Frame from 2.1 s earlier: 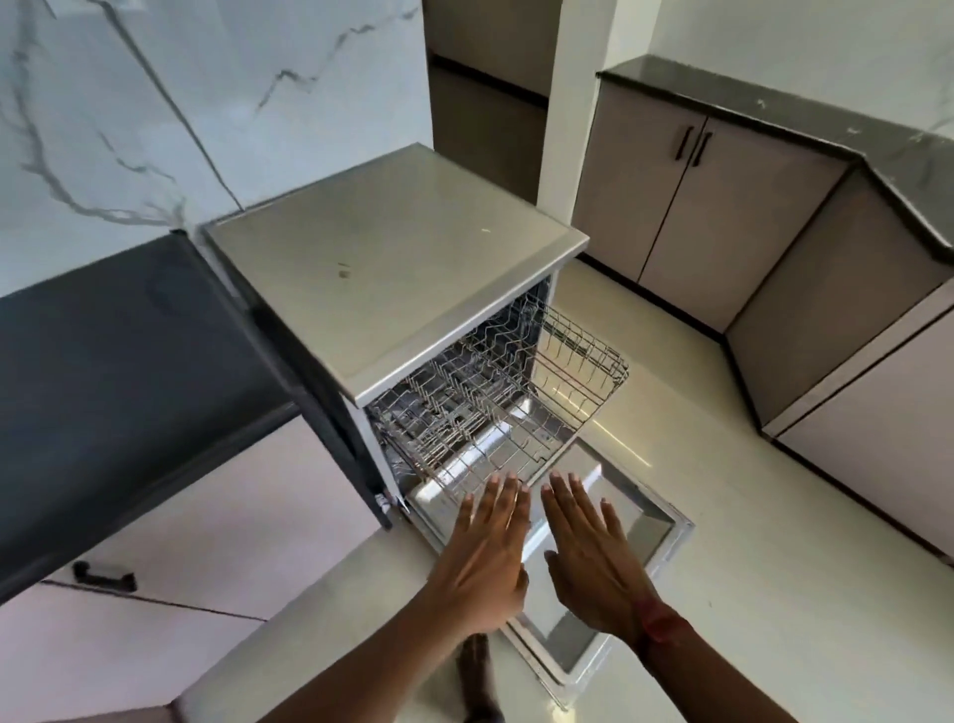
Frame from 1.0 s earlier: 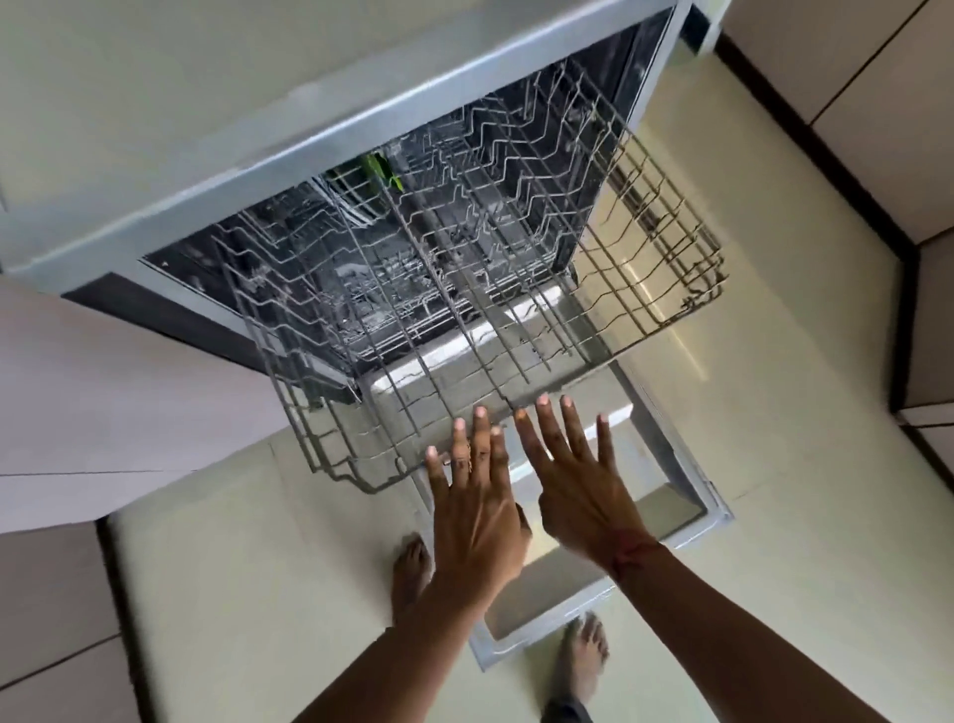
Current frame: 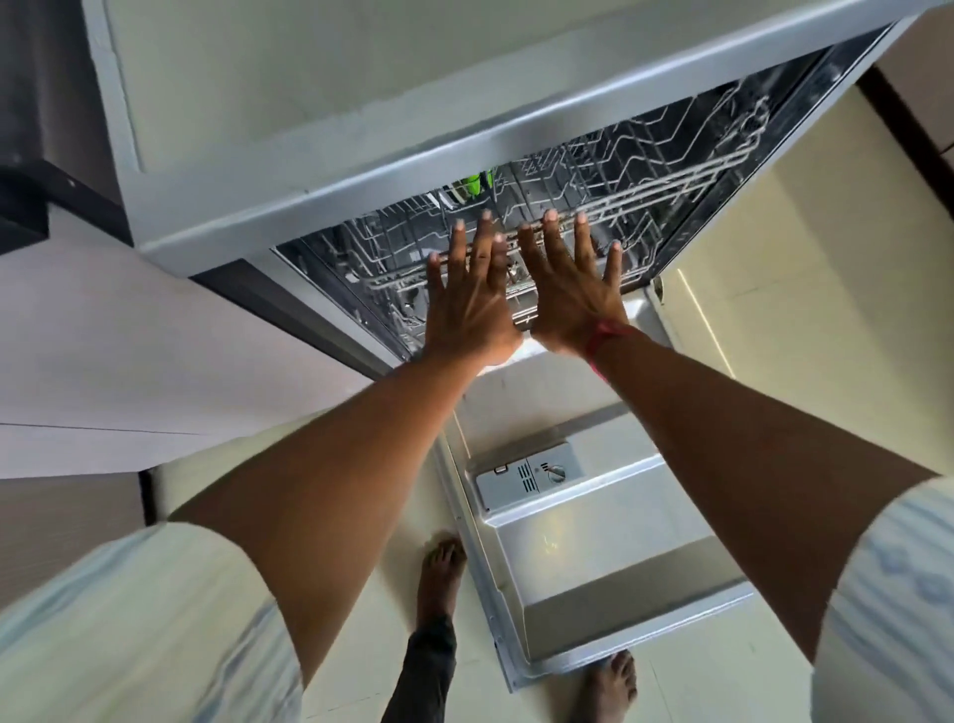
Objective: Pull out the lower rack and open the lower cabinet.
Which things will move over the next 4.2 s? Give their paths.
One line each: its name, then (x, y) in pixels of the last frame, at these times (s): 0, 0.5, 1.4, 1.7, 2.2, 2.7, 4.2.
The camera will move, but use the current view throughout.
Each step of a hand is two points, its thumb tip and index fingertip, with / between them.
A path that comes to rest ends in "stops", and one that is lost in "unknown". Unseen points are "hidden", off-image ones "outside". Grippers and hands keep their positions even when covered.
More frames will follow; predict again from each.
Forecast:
lower wire dishwasher rack: (514, 276) (514, 276) (515, 257) (521, 276) (543, 331) (569, 384) (582, 386)
left hand: (534, 332)/(500, 231) (482, 378)/(471, 285) (510, 337)/(507, 289) (526, 393)/(525, 338) (568, 478)/(561, 419) (594, 557)/(593, 496) outside
right hand: (524, 320)/(527, 223) (557, 348)/(538, 262) (548, 330)/(533, 285) (564, 375)/(555, 343) (599, 463)/(590, 422) (633, 532)/(621, 486) outside

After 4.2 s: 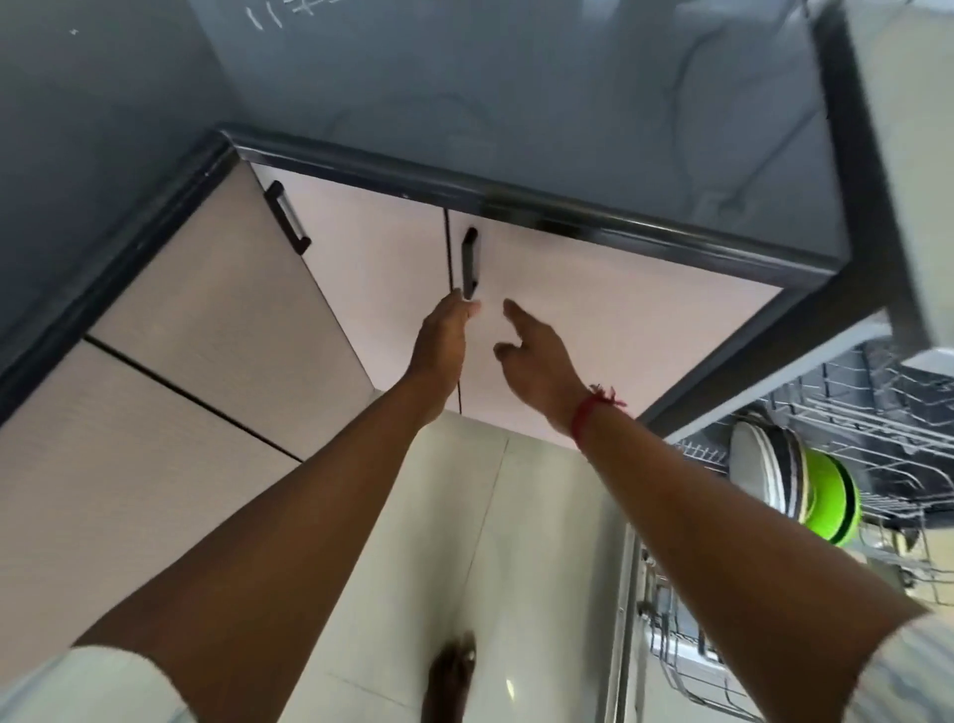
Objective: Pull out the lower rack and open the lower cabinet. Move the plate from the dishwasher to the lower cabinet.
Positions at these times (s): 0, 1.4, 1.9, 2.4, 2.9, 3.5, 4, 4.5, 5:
pinkish cabinet door with black handle: (596, 321) (652, 425) (727, 489) (730, 462) stops
white plates: (754, 465) (754, 465) (754, 465) (754, 465) (754, 465) (754, 465) (754, 465) (756, 464) (778, 469)
left hand: (470, 303)/(470, 291) (572, 623)/(580, 560) outside/(887, 722) outside/(878, 720) outside (835, 549)/(852, 556) (790, 491)/(796, 493) (779, 473)/(760, 444) (808, 456)/(780, 446)
right hand: (505, 352)/(510, 303) (614, 663)/(592, 541) outside/(794, 644) outside/(878, 667) outside (873, 629)/(856, 619) (779, 543)/(773, 536) (765, 524)/(747, 513) (768, 522)/(774, 516)

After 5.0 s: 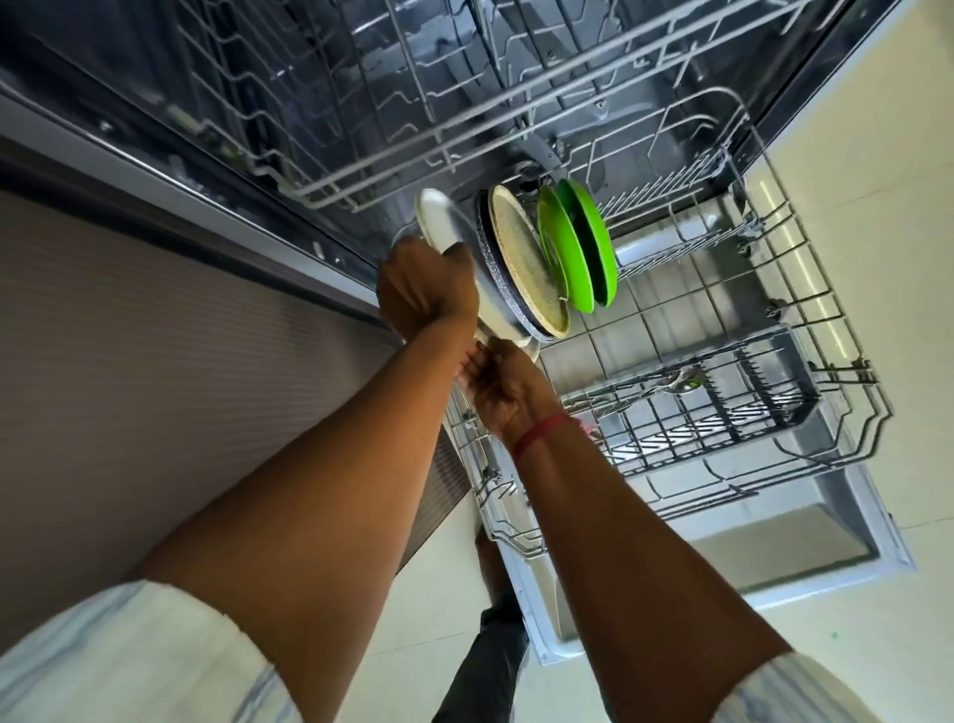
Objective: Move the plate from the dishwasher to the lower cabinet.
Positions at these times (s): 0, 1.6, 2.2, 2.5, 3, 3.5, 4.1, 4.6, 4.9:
white plates: (462, 268) outside (21, 511) (95, 346) (137, 267) stops
left hand: (453, 238)/(425, 247) outside outside outside (102, 362)/(69, 308) (109, 386)/(57, 321) (120, 443)/(40, 390) outside outside/(488, 714)
right hand: (485, 343)/(470, 340) outside (73, 568)/(123, 513) (156, 383)/(162, 364) (176, 321)/(178, 301) (129, 356)/(112, 285) (111, 460)/(59, 398) outside (494, 678)/(477, 644)

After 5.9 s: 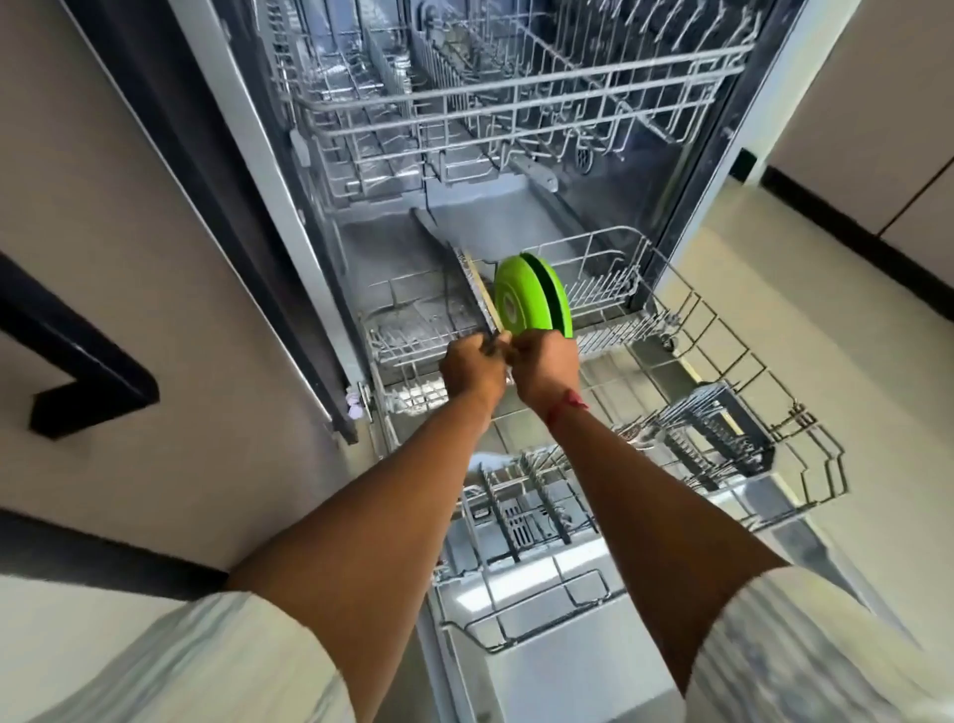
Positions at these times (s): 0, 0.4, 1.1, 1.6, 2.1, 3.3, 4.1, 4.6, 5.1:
dark speckled plate: (475, 298) (467, 301) outside outside outside (53, 286) stops
beige speckled plate: (486, 295) (555, 300) outside outside outside (35, 250) stops
left hand: (504, 330)/(500, 354) (500, 321)/(491, 335) outside/(334, 716) outside outside outside (451, 631)/(462, 551) (546, 387)/(525, 349) (557, 318)/(533, 307)
right hand: (504, 344)/(509, 357) (619, 338)/(605, 327) outside outside outside (110, 315)/(149, 274) (537, 557)/(517, 538) (591, 374)/(586, 368) (573, 340)/(579, 327)

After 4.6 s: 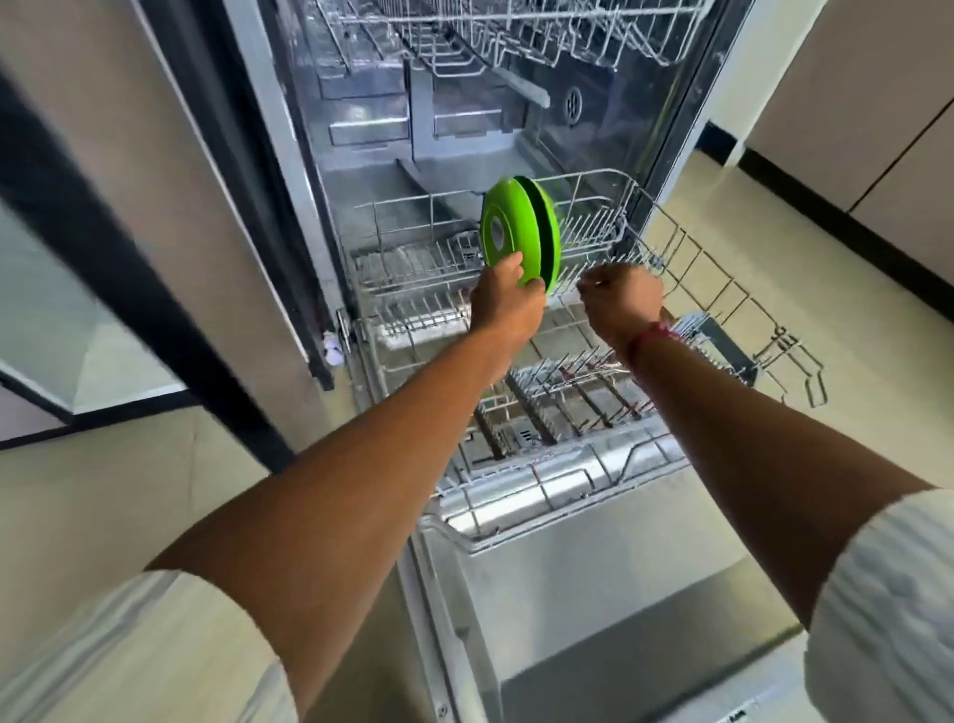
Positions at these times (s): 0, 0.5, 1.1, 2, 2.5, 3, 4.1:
green leaf-pattern plate: (543, 231) (545, 231) (593, 196) (624, 420) hidden outside outside
green leaf-pattern plate: (511, 231) (515, 227) (520, 221) (611, 444) outside outside outside
left hand: (534, 288)/(513, 254) (546, 233)/(521, 225) (553, 185)/(521, 182) (504, 395)/(514, 363) outside/(44, 612) outside outside
right hand: (579, 282)/(574, 280) (561, 261)/(567, 251) (641, 210)/(635, 214) (721, 450)/(702, 465) unknown

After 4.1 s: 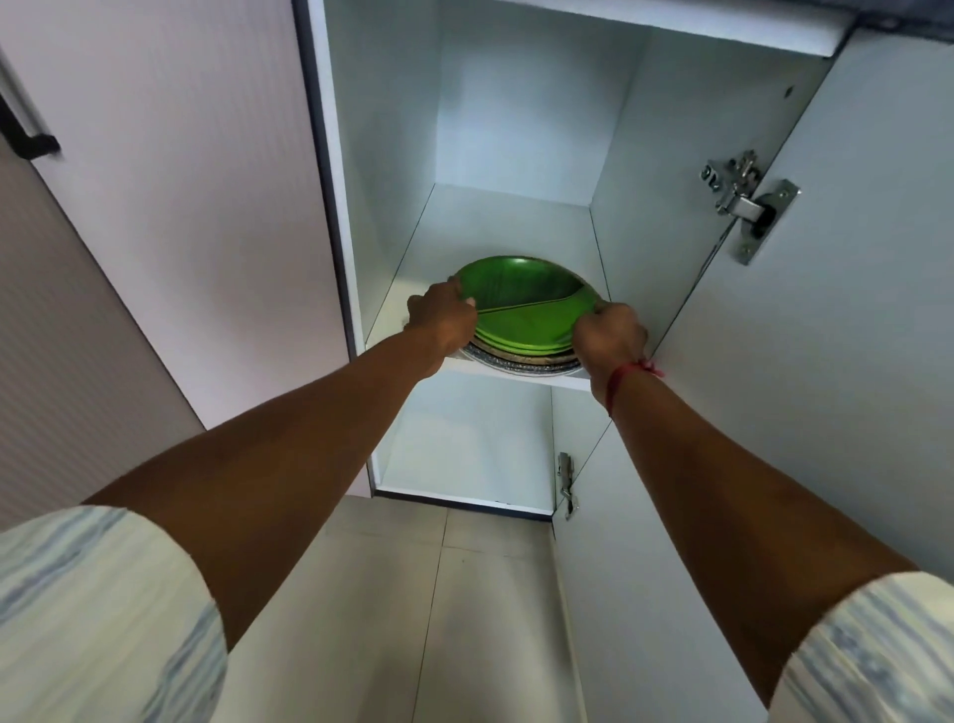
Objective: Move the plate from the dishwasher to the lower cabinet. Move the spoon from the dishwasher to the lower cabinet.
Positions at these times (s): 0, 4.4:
left hand: (464, 301)/(467, 296) (328, 313)/(390, 311)
right hand: (591, 326)/(584, 319) (404, 317)/(393, 305)

